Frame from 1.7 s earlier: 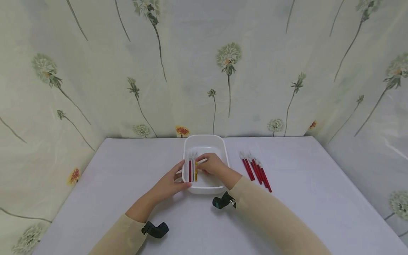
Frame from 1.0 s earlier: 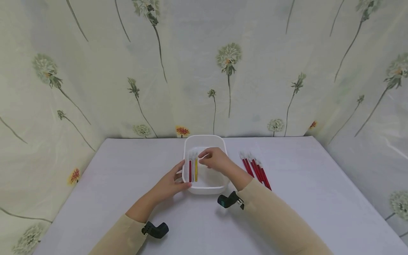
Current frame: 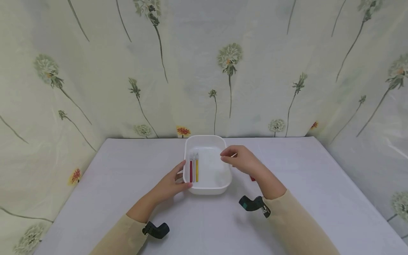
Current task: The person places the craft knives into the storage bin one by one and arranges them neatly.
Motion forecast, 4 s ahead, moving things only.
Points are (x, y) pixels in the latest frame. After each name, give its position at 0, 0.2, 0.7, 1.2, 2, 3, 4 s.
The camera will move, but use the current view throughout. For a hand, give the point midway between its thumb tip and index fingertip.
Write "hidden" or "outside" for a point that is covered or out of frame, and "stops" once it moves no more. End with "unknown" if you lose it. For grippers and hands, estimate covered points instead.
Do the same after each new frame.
right hand: (229, 157) (235, 157) (249, 160) (261, 167) (270, 172) (271, 173) (270, 166)

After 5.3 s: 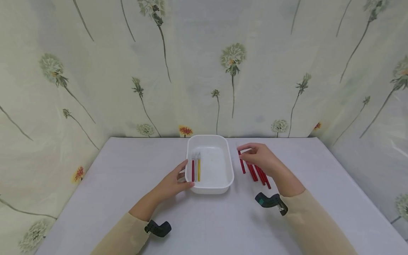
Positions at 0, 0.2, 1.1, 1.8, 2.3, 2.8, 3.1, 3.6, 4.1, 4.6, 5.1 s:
red craft knife: (241, 159) (236, 159) (213, 160) (205, 164) (204, 167) stops
right hand: (245, 152) (240, 152) (219, 153) (211, 158) (210, 160) (209, 161) (209, 162) (210, 161) (213, 155) (224, 152) (238, 152)

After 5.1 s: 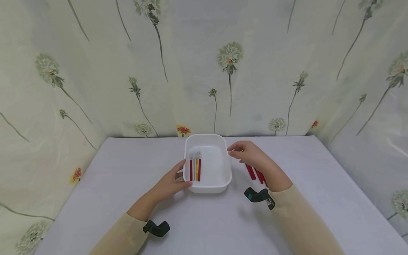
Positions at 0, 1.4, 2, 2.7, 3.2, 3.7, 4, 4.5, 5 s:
red craft knife: (265, 180) (265, 180) (263, 174) (264, 174) (265, 174) (265, 174) (265, 171) (255, 164) (241, 159)
right hand: (236, 151) (264, 166) (266, 169) (268, 169) (268, 169) (269, 168) (267, 164) (258, 156) (245, 152)

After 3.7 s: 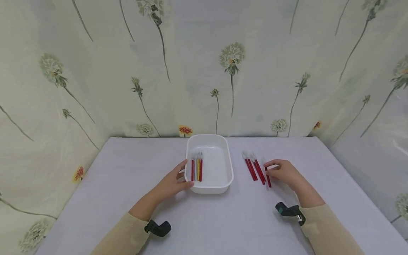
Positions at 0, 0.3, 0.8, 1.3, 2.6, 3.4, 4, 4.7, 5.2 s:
red craft knife: (267, 174) (266, 171) (257, 165) (242, 160) (209, 160) (206, 165) (205, 167) stops
right hand: (271, 169) (269, 164) (260, 157) (247, 153) (215, 154) (212, 160) (211, 162) (211, 160) (217, 155)

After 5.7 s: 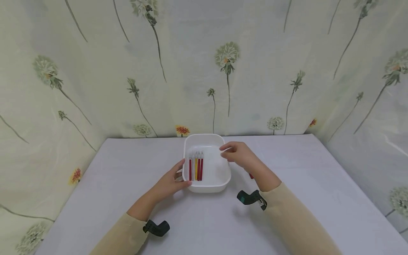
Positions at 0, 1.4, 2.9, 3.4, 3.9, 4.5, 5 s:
red craft knife: (256, 166) (256, 166) (258, 166) (259, 165) (258, 163) (250, 159) (234, 156)
right hand: (228, 151) (261, 162) (263, 165) (263, 163) (262, 161) (254, 156) (240, 154)

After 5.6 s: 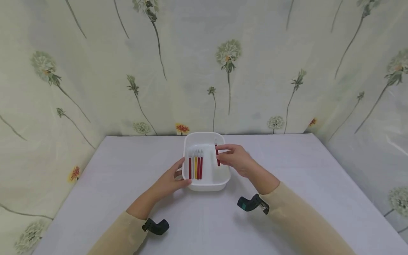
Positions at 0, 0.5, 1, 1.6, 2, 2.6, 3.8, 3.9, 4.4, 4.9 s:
red craft knife: (217, 154) (208, 158) (205, 161) (205, 162) (205, 162) stops
right hand: (224, 151) (214, 155) (211, 159) (211, 160) (210, 160) (211, 158) (241, 157) (244, 157) (254, 160) (261, 164)

